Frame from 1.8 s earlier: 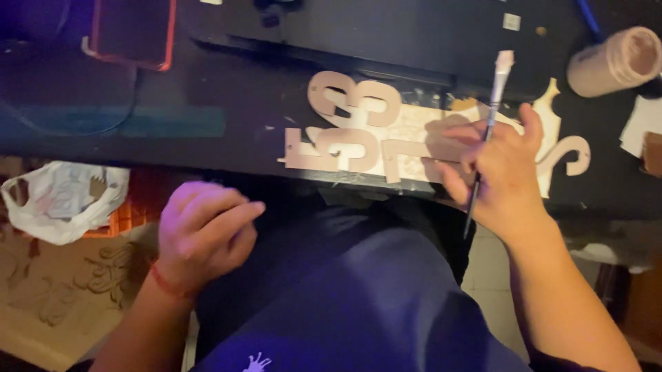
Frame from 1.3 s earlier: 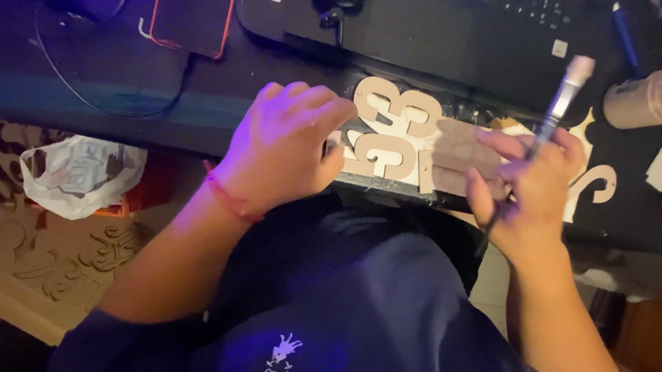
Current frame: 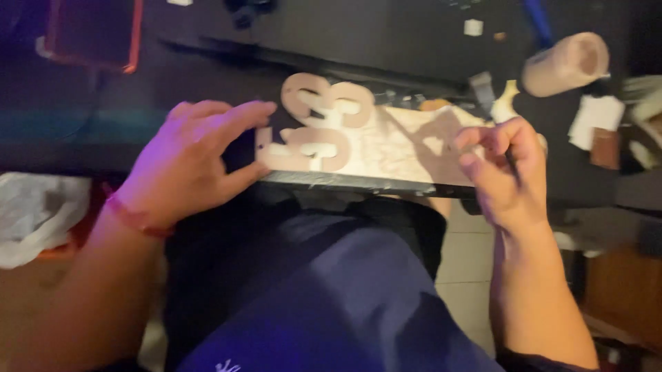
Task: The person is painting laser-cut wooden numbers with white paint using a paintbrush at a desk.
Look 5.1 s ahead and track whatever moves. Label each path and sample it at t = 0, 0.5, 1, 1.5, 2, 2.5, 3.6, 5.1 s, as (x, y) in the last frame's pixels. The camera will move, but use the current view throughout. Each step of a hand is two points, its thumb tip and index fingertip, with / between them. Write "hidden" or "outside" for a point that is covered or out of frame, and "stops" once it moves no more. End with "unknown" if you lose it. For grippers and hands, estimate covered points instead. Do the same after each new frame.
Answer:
black-handled paintbrush: (496, 129) (505, 145) (419, 117) (445, 134) (565, 165) (581, 203) (603, 300) (590, 303)
wooden number 3: (327, 101) (327, 101) (333, 102) (347, 101) (404, 123) (427, 144) (474, 194) (516, 198)
wooden number 7: (455, 150) (435, 142) (425, 154) (414, 165) stops
left hand: (264, 170)/(272, 110) (283, 180)/(292, 120) (279, 113)/(285, 90) (297, 115)/(294, 87) (341, 123)/(316, 124) (371, 122)/(341, 142) (403, 176)/(435, 133) (497, 146)/(591, 175)
right hand: (467, 159)/(497, 156) (461, 163)/(492, 165) (403, 151)/(410, 152) (404, 153)/(425, 169) (487, 161)/(518, 198) (511, 192)/(549, 217) (471, 264)/(504, 298) (480, 267)/(510, 294)

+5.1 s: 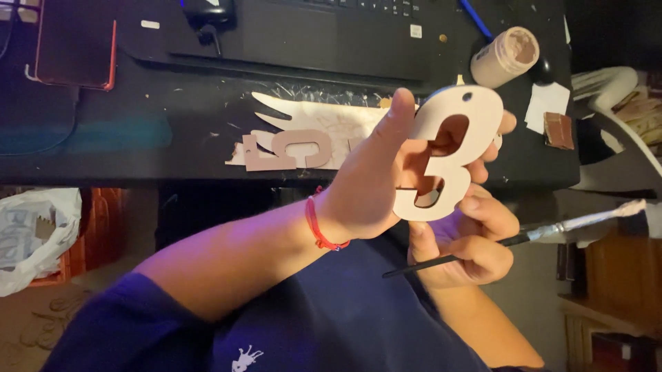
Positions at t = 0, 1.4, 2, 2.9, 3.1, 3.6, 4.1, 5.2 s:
black-handled paintbrush: (517, 240) (627, 226) (595, 273) (634, 265) outside (596, 9) (565, 20) (634, 208)
wooden number 3: (447, 157) (444, 116) (464, 147) (463, 169) (444, 172) (337, 182) (303, 168) (443, 162)
left hand: (400, 97)/(496, 124) (397, 77)/(479, 138) (422, 99)/(483, 172) (453, 176)/(477, 200) (446, 180)/(457, 206) (336, 166)/(364, 193) (311, 150)/(326, 181) (417, 133)/(449, 198)
right hand: (424, 222)/(454, 246) (618, 314)/(624, 244) (599, 320)/(611, 286) (653, 283)/(638, 270) outside (562, 21)/(568, 20) (542, 25)/(543, 28) outside/(636, 205)

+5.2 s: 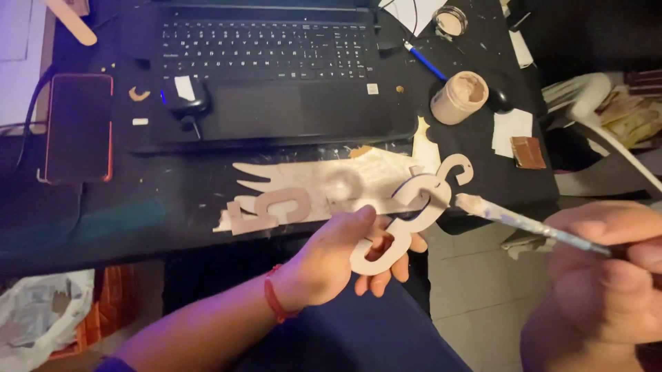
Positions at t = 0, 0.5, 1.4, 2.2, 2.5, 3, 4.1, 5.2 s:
black-handled paintbrush: (590, 246) (556, 284) (565, 313) (546, 314) (564, 282) (550, 303) (581, 301) (599, 306)
wooden number 3: (403, 225) (401, 265) (400, 265) (400, 257) (397, 254) (401, 254) (398, 253) (396, 264)
left hand: (371, 208)/(419, 253) (364, 254)/(420, 295) (361, 251)/(414, 299) (366, 243)/(414, 294) (366, 241)/(420, 284) (366, 238)/(416, 287) (364, 237)/(416, 281) (357, 247)/(423, 289)
right hand: (631, 248)/(593, 242) (549, 287)/(581, 292) (566, 318)/(596, 333) (546, 318)/(574, 327) (567, 295)/(597, 306) (552, 317)/(585, 315) (605, 319)/(628, 312) (613, 317)/(649, 321)

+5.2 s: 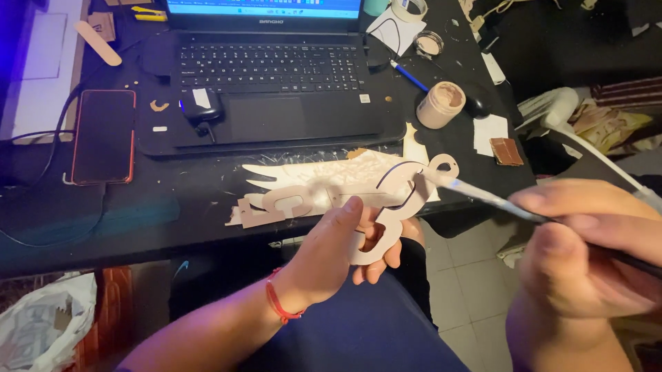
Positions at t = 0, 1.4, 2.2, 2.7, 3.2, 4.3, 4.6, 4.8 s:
black-handled paintbrush: (548, 222) (556, 214) (543, 223) (559, 218) (556, 217) (477, 268) (473, 268) (514, 236)
left hand: (358, 195)/(415, 242) (356, 198)/(413, 249) (358, 202)/(409, 258) (359, 202)/(407, 257) (353, 206)/(406, 262) (354, 201)/(409, 252) (350, 201)/(408, 249) (354, 202)/(402, 259)
right hand: (557, 224)/(586, 228) (575, 221)/(578, 227) (549, 230)/(561, 220) (578, 211)/(546, 201) (589, 224)/(545, 199) (474, 272)/(495, 266) (470, 267)/(492, 256) (509, 249)/(541, 248)

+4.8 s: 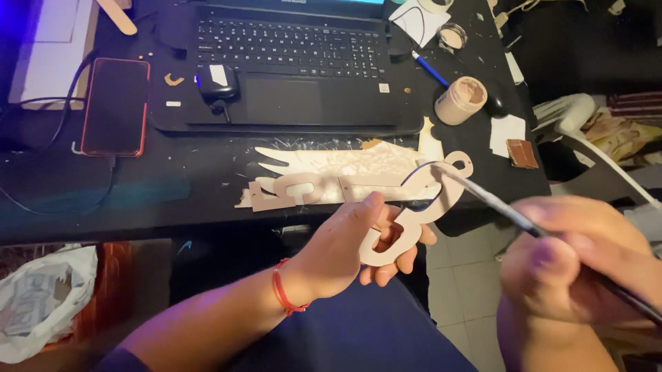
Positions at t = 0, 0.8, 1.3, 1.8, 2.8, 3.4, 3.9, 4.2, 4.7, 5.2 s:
black-handled paintbrush: (546, 239) (505, 277) (543, 243) (537, 235) (565, 223) (576, 194) (552, 223) (553, 236) (538, 252) (592, 265)
wooden number 3: (412, 215) (398, 199) (399, 203) (402, 207) (404, 209) (406, 215) stops
left hand: (380, 192)/(420, 255) (367, 181)/(413, 190) (370, 182)/(411, 240) (371, 186)/(369, 247) (372, 187)/(418, 244) (375, 191)/(419, 247) (379, 198)/(421, 238) (385, 210)/(419, 237) (377, 198)/(418, 242) (372, 191)/(422, 245)
right hand: (542, 252)/(574, 252) (492, 279)/(517, 271) (539, 267)/(565, 255) (538, 239)/(566, 247) (588, 222)/(583, 225) (600, 206)/(608, 202) (568, 231)/(593, 233) (563, 252)/(575, 237) (561, 289)/(572, 273) (614, 288)/(629, 279)

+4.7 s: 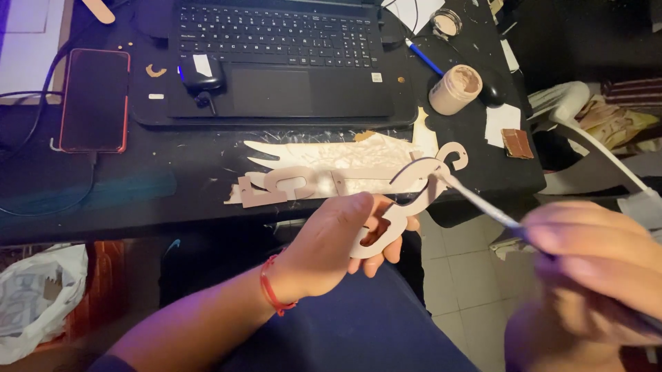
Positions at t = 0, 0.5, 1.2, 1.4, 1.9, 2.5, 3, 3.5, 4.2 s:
black-handled paintbrush: (538, 246) (591, 258) (583, 208) (565, 193) (520, 265) (493, 265) (492, 261) (471, 265) (475, 265)
wooden number 3: (399, 210) (403, 211) (403, 211) (401, 210) (395, 190) (389, 186) (388, 187) (393, 187) (387, 189)
left hand: (373, 191)/(415, 236) (368, 185)/(419, 240) (375, 189)/(415, 245) (374, 188)/(416, 241) (359, 175)/(407, 224) (339, 176)/(398, 222) (333, 179)/(404, 218) (338, 181)/(407, 219) (332, 184)/(406, 225)
right hand: (560, 283)/(572, 267) (613, 281)/(629, 272) (596, 216)/(609, 213) (577, 208)/(592, 207) (528, 288)/(541, 271) (491, 274)/(495, 267) (488, 268)/(496, 266) (469, 267)/(484, 262) (473, 265)/(478, 257)

